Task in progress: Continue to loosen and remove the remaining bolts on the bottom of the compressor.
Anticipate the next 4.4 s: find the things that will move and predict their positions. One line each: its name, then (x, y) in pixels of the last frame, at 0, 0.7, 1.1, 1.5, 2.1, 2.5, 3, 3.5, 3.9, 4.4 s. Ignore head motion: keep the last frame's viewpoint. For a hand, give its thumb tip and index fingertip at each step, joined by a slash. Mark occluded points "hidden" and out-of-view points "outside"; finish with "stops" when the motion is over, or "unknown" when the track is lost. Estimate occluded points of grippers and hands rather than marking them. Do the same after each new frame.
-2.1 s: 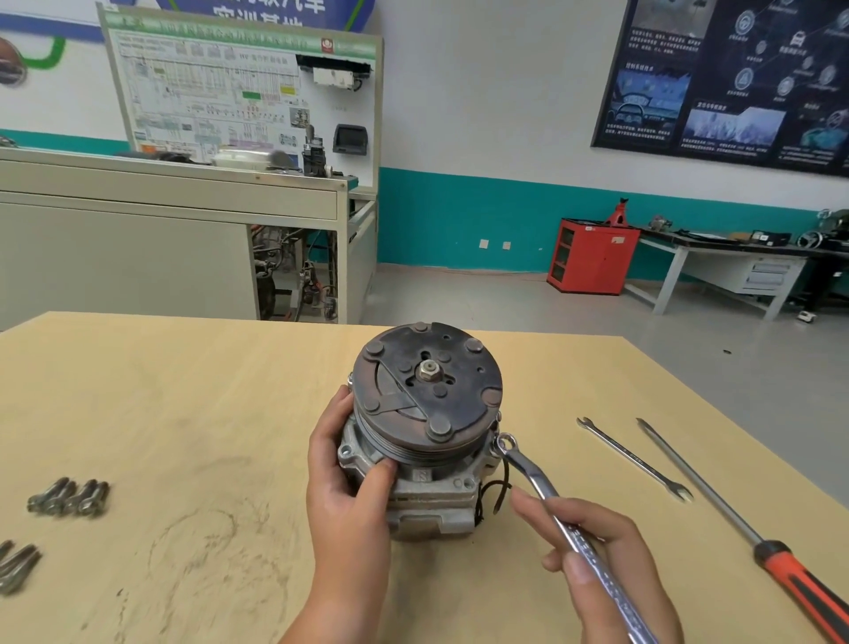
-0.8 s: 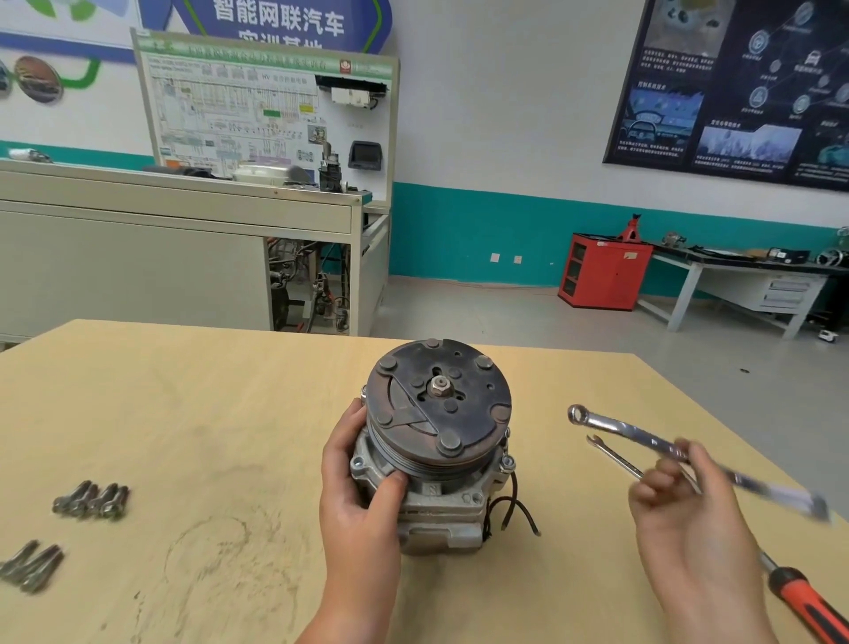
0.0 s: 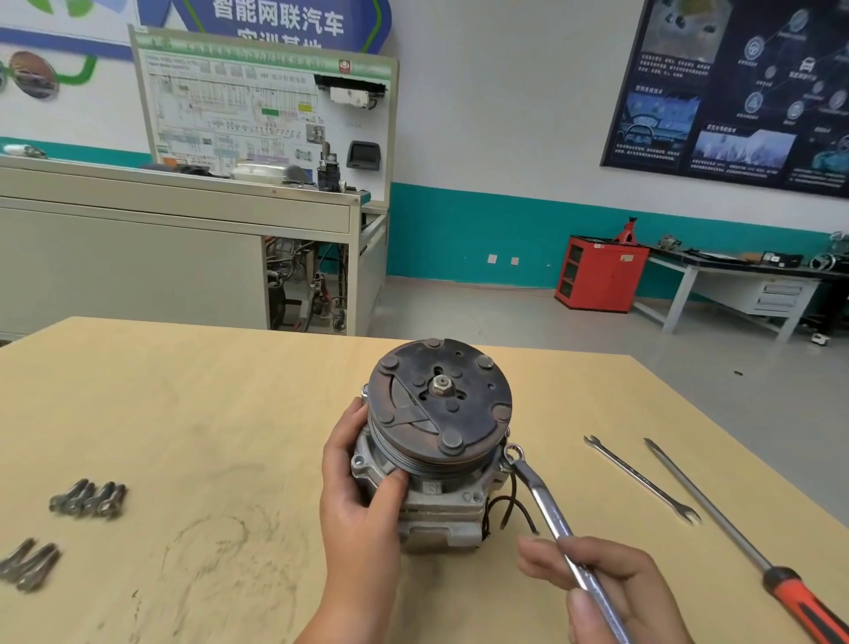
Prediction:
offset ring wrench: (570, 547) (564, 399) (666, 400) (623, 544) (629, 530) (520, 373) (688, 513) (630, 549) (584, 552) (589, 550)
right hand: (563, 615)/(539, 562) (563, 368)/(531, 366) (664, 382)/(639, 380) (668, 575)/(604, 535) (627, 478)/(568, 494) (512, 334)/(490, 357) (687, 482)/(653, 476) (628, 550)/(609, 516) (520, 557)/(525, 509) (581, 570)/(542, 523)

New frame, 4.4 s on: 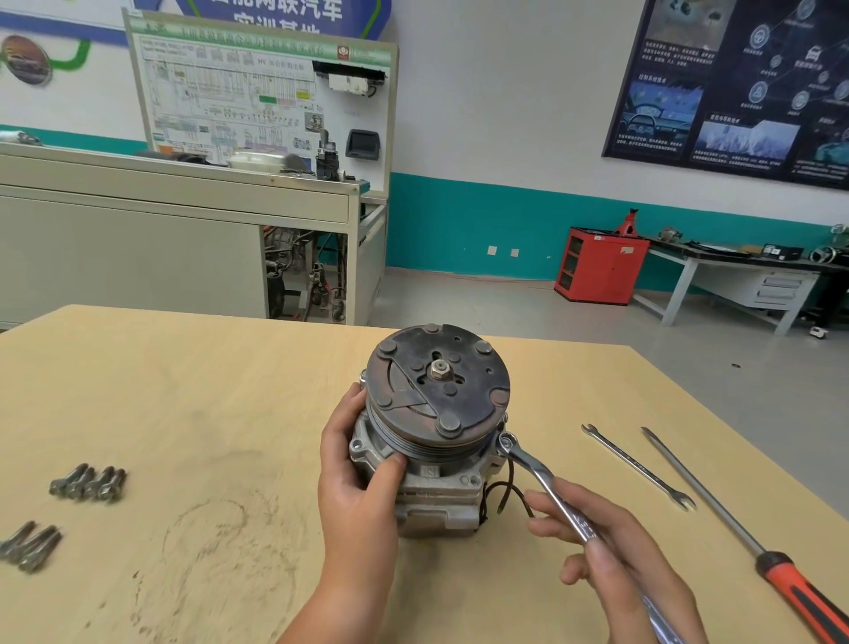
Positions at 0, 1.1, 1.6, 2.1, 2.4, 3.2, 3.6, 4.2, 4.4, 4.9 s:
offset ring wrench: (585, 531) (567, 345) (636, 525) (556, 540) (561, 528) (634, 453) (589, 521) (564, 382) (526, 359) (627, 392)
right hand: (577, 551)/(539, 505) (560, 318)/(535, 329) (647, 485)/(590, 465) (521, 553)/(537, 498) (543, 575)/(526, 480) (593, 392)/(559, 429) (583, 513)/(538, 496) (530, 361)/(534, 371) (513, 334)/(498, 355) (620, 381)/(612, 383)

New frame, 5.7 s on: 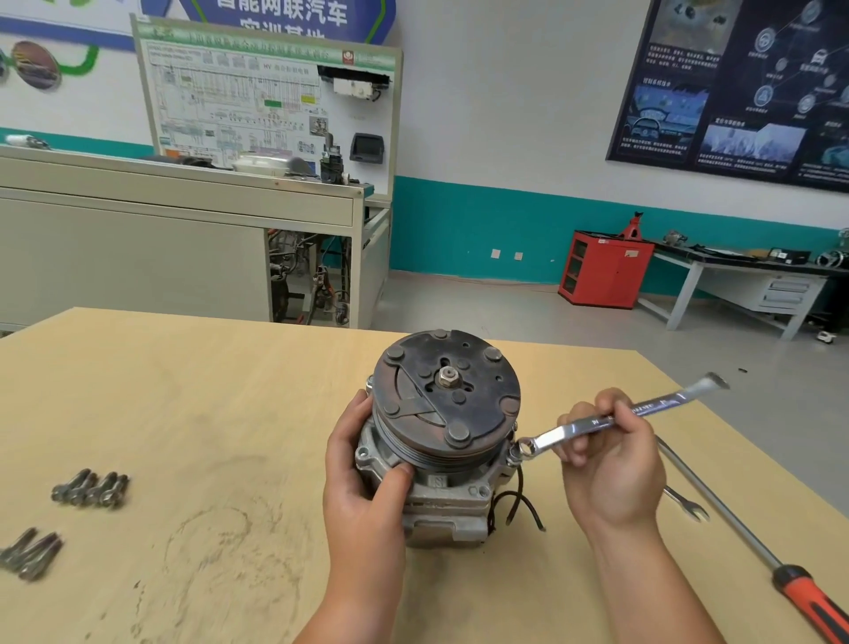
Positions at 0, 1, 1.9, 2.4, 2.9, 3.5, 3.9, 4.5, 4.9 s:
offset ring wrench: (616, 418) (678, 502) (582, 551) (640, 517) (652, 542) (629, 523) (596, 395) (701, 522) (636, 551)
left hand: (407, 466)/(382, 397) (417, 464)/(381, 394) (414, 464)/(383, 397) (416, 464)/(382, 394) (416, 464)/(382, 391) (549, 537)/(583, 525) (570, 593)/(583, 499) (525, 556)/(553, 507) (501, 581)/(505, 486)
right hand: (601, 404)/(598, 417) (677, 461)/(592, 433) outside/(518, 534) (643, 456)/(595, 531) (728, 601)/(635, 555) (681, 551)/(593, 518) (576, 361)/(556, 379) (670, 503)/(667, 495) (596, 513)/(588, 521)

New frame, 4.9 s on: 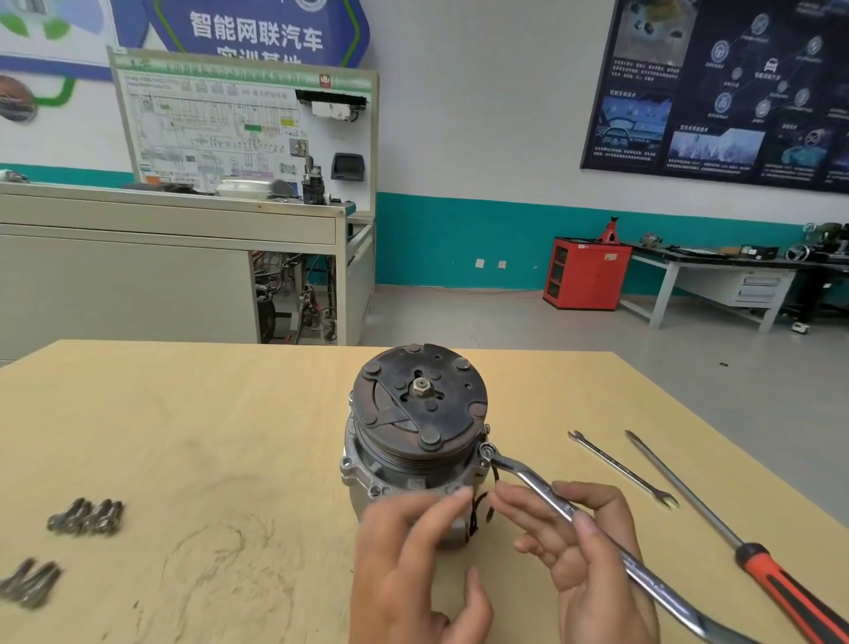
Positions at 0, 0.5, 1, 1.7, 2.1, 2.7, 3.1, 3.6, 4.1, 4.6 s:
offset ring wrench: (593, 534) (582, 394) (580, 412) (516, 555) (512, 558) (506, 382) (589, 505) (550, 549) (500, 379) (587, 519)
short hex bolt: (486, 454) (484, 452) (437, 471) stops
left hand: (475, 570)/(473, 482) (483, 490)/(370, 403) (415, 493)/(335, 380) (411, 488)/(424, 449) (407, 491)/(432, 446) (416, 509)/(441, 465) (418, 507)/(412, 436) (417, 505)/(431, 450) (417, 509)/(442, 463) (416, 509)/(427, 451)
right hand: (558, 503)/(551, 510) (558, 365)/(540, 395) (592, 376)/(566, 408) (473, 610)/(457, 541) outside/(471, 503) (488, 348)/(472, 380) (565, 492)/(537, 490) (522, 539)/(481, 492) (493, 360)/(467, 373) (619, 520)/(558, 502)

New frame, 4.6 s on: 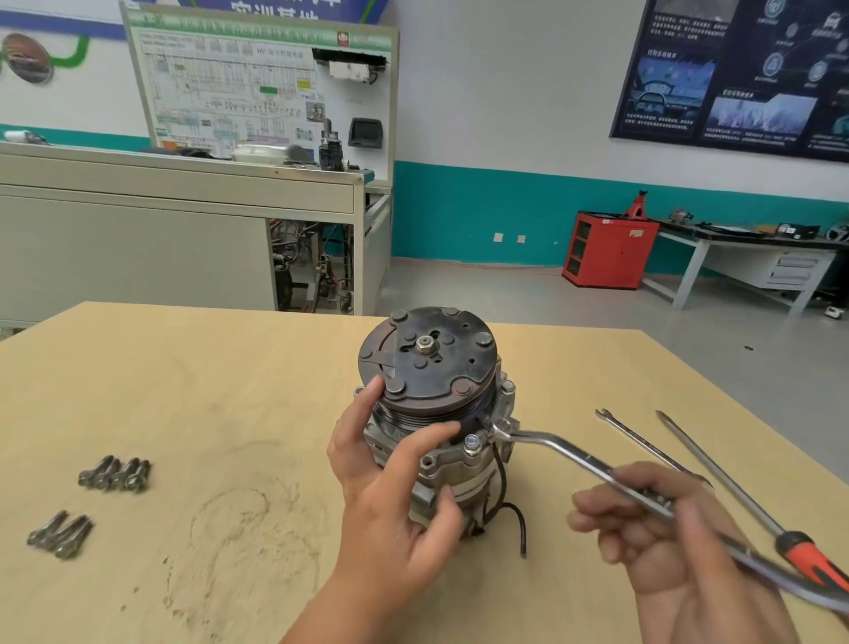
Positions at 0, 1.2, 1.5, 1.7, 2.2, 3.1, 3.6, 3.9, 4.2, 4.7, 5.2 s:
offset ring wrench: (657, 505) (578, 379) (590, 331) (668, 429) (554, 542) (571, 351) (603, 533) (573, 543) (637, 507) (621, 368) (663, 531)
left hand: (449, 482)/(462, 423) (444, 477)/(472, 423) (449, 482)/(470, 418) (446, 482)/(458, 418) (446, 476)/(463, 418) (444, 480)/(470, 429) (447, 479)/(461, 421) (448, 480)/(467, 421) (443, 477)/(471, 427) (445, 478)/(463, 420) (570, 594)/(619, 594)
right hand: (702, 508)/(617, 484) (551, 355)/(535, 350) (577, 304)/(549, 312) (736, 414)/(628, 414) (564, 603)/(520, 536) (575, 308)/(533, 338) (644, 589)/(563, 506) (578, 605)/(551, 533) (625, 488)/(577, 460) (624, 345)/(597, 352) (622, 470)/(653, 536)

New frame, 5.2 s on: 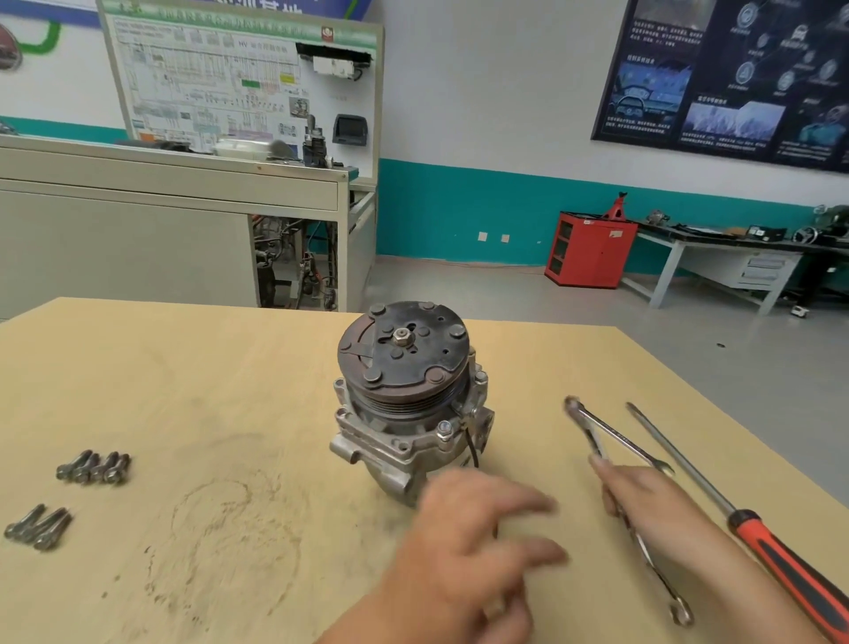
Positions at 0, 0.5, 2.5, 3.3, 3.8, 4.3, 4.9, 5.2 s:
offset ring wrench: (624, 511) (578, 493) (536, 478) stops
metal AC compressor with pulley: (411, 408) (411, 408) (411, 408) (411, 408) (411, 408) (411, 408) (409, 419) (414, 425)
short hex bolt: (444, 429) (444, 429) (444, 426) (44, 568) (74, 537) (89, 534) stops
left hand: (530, 564)/(574, 561) (580, 600)/(595, 561) (466, 518)/(444, 435) unknown
right hand: (588, 456)/(614, 515) (534, 442)/(570, 461) (434, 440)/(451, 428) (39, 570)/(30, 565) (57, 528)/(72, 509) (529, 320)/(515, 304) (462, 362)/(441, 349) (473, 383)/(460, 360)

